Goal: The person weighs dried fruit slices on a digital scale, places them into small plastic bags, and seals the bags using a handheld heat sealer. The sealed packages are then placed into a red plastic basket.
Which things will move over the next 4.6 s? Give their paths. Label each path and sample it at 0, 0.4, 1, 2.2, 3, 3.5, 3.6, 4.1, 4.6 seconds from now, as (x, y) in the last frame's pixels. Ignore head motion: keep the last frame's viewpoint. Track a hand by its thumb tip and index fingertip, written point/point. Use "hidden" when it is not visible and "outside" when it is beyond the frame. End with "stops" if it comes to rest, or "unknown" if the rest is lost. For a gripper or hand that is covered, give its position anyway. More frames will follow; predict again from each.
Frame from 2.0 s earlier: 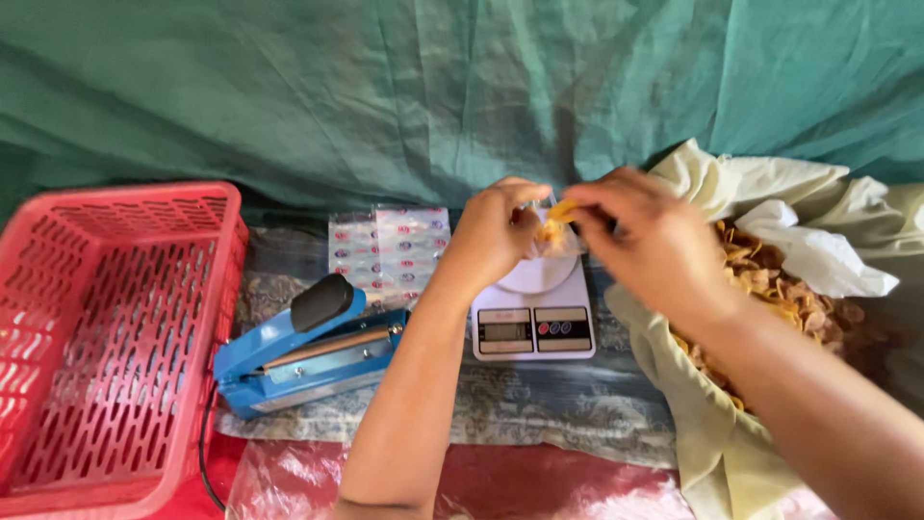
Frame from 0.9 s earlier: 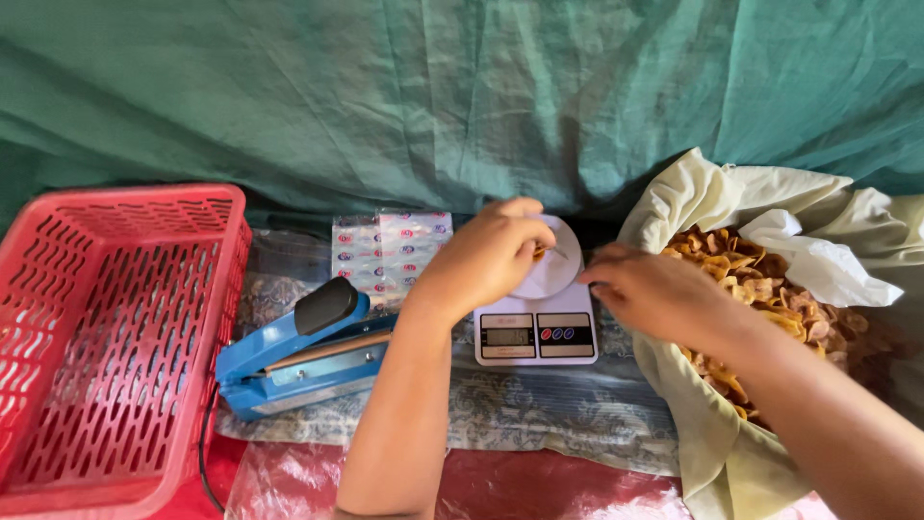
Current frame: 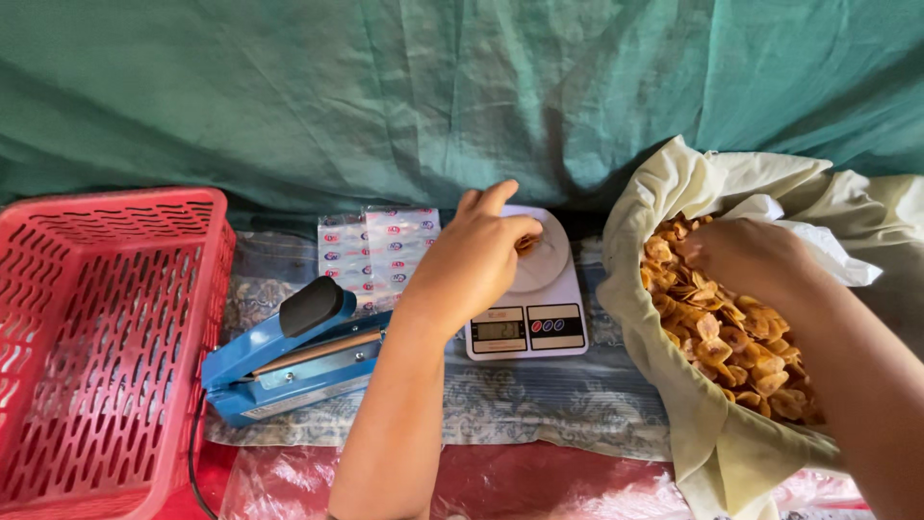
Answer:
small clear plastic bag of dried fruit slices: (527, 241) (520, 234) (520, 234) (529, 232) (556, 279) (541, 263) (535, 256) (488, 234) (457, 235)
left hand: (503, 250)/(530, 242) (490, 232)/(513, 207) (474, 230)/(490, 204) (514, 269)/(522, 264) (525, 255)/(508, 245) (495, 240)/(454, 183) (496, 237)/(497, 198) (445, 222)/(467, 210) (416, 226)/(437, 214)
right hand: (701, 264)/(688, 257) (706, 267)/(705, 249) (652, 274)/(650, 268) (594, 295)/(539, 260) (596, 250)/(601, 245) (559, 234)/(548, 214) (554, 231)/(542, 203) (535, 236)/(530, 228) (508, 232)/(499, 224)

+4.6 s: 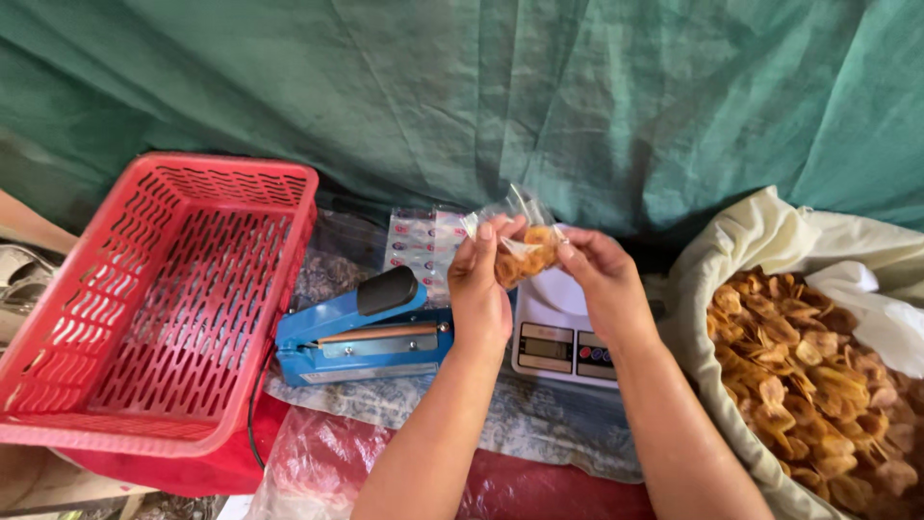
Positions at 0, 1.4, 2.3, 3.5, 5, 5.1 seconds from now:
small clear plastic bag of dried fruit slices: (521, 246) (578, 250) (554, 250) (541, 251) (556, 262) (558, 265)
left hand: (485, 231)/(505, 222) (540, 248)/(545, 242) (522, 238)/(532, 239) (510, 239)/(510, 241) (525, 244)/(536, 233) (522, 241)/(533, 231)
right hand: (572, 249)/(564, 240) (624, 236)/(615, 237) (602, 246)/(586, 242) (592, 249)/(585, 249) (600, 248)/(590, 244) (605, 243)/(592, 243)

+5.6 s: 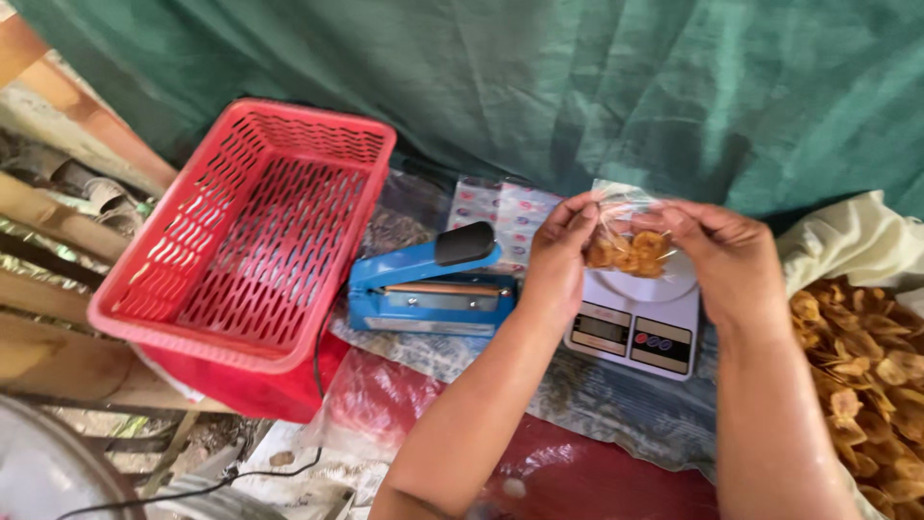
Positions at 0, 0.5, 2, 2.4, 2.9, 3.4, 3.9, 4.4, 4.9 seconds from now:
small clear plastic bag of dried fruit slices: (628, 243) (536, 230) (415, 269) (416, 268) (413, 269) (417, 270) (413, 276) (416, 269) (421, 268)
left hand: (590, 208)/(599, 197) (425, 356)/(380, 322) (436, 320)/(417, 295) (439, 308)/(419, 292) (441, 312)/(400, 282) stops
right hand: (673, 218)/(664, 208) (557, 203)/(545, 198) (462, 313)/(429, 279) (466, 323)/(434, 280) (456, 330)/(428, 276) (462, 328)/(427, 281) (436, 304)/(401, 269) (449, 312)/(410, 284) (466, 322)/(432, 285)

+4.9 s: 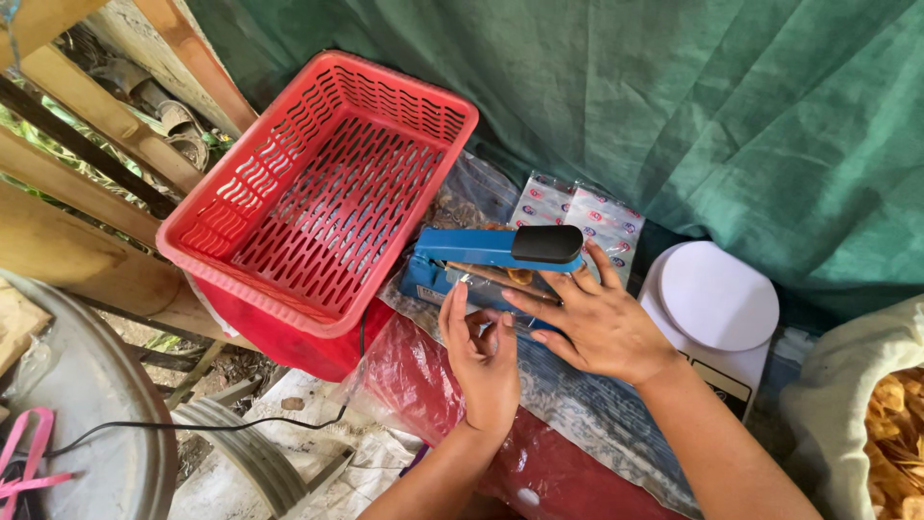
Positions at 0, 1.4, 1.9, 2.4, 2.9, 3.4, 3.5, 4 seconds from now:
small clear plastic bag of dried fruit slices: (498, 269) (506, 245) stops
blue heat sealer with black handle: (485, 273) (489, 285) stops
left hand: (509, 320)/(465, 283) (509, 318)/(461, 280) (510, 319)/(453, 279) (508, 319)/(465, 278) (503, 322)/(447, 281) stops
right hand: (536, 336)/(510, 290) (566, 306)/(554, 276) (561, 307)/(551, 279) stops

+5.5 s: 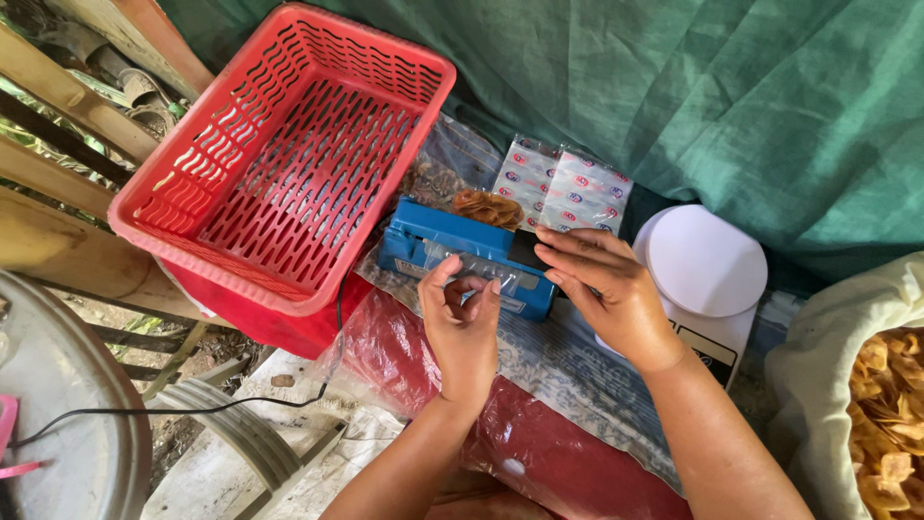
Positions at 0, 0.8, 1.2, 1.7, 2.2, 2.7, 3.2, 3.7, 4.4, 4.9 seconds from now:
small clear plastic bag of dried fruit slices: (487, 212) (484, 262) (484, 251) (490, 217) (488, 213) (489, 215) (490, 216) (490, 216) (493, 217) (508, 255)
blue heat sealer with black handle: (468, 256) (471, 261) (470, 262) (468, 262) (467, 254) (471, 253) (470, 253) (469, 254) (473, 258) (496, 261)
left hand: (497, 289)/(460, 261) (498, 286)/(456, 260) (502, 294)/(463, 266) (500, 281)/(461, 253) (497, 284)/(448, 254) (480, 270)/(492, 281) (490, 278)/(497, 288) (494, 273)/(498, 290) (494, 271)/(502, 285) (516, 265)/(524, 276)
right hand: (547, 278)/(539, 247) (536, 251)/(525, 221) (537, 257)/(522, 222) (539, 275)/(527, 241) (541, 274)/(532, 243) (543, 276)/(536, 249) (544, 277)/(538, 247) (544, 275)/(537, 247) (548, 273)/(542, 247) (552, 241)/(550, 196)

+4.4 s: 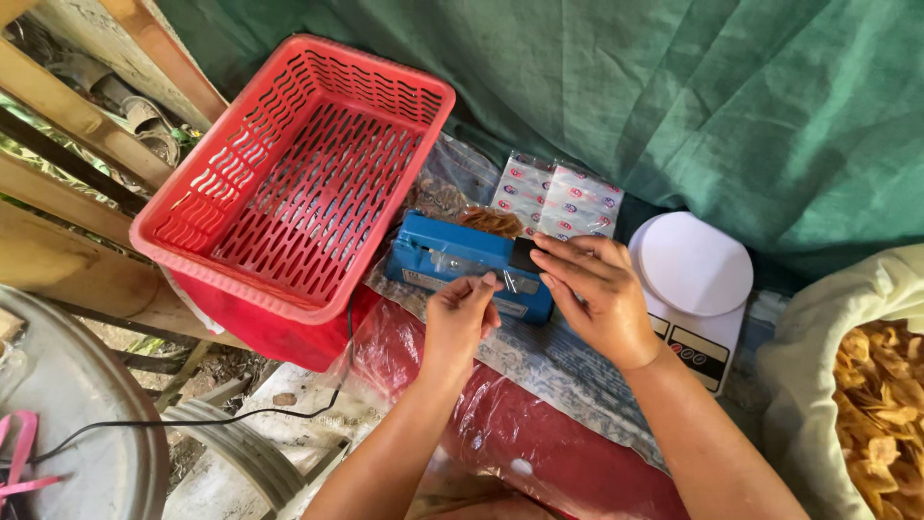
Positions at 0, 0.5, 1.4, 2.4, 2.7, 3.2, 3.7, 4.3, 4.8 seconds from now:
small clear plastic bag of dried fruit slices: (489, 225) (508, 262) (702, 287) (683, 291) (688, 292) (677, 264) (629, 329) (636, 222) (636, 222)
blue heat sealer with black handle: (471, 264) (493, 266) (511, 258) stops
left hand: (492, 277)/(500, 291) (513, 270)/(521, 282) (672, 274)/(649, 220) (642, 266)/(657, 264) (638, 263)/(654, 264) (575, 347)/(584, 318) (553, 327)/(556, 304) (513, 329)/(526, 325) (470, 287)/(510, 262)
right hand: (543, 277)/(537, 252) (545, 246)/(542, 203) (681, 293)/(668, 264) (663, 299)/(650, 277) (674, 290)/(657, 273) (687, 251)/(667, 244) (647, 289)/(628, 286) (553, 331)/(576, 239) (537, 337)/(583, 244)

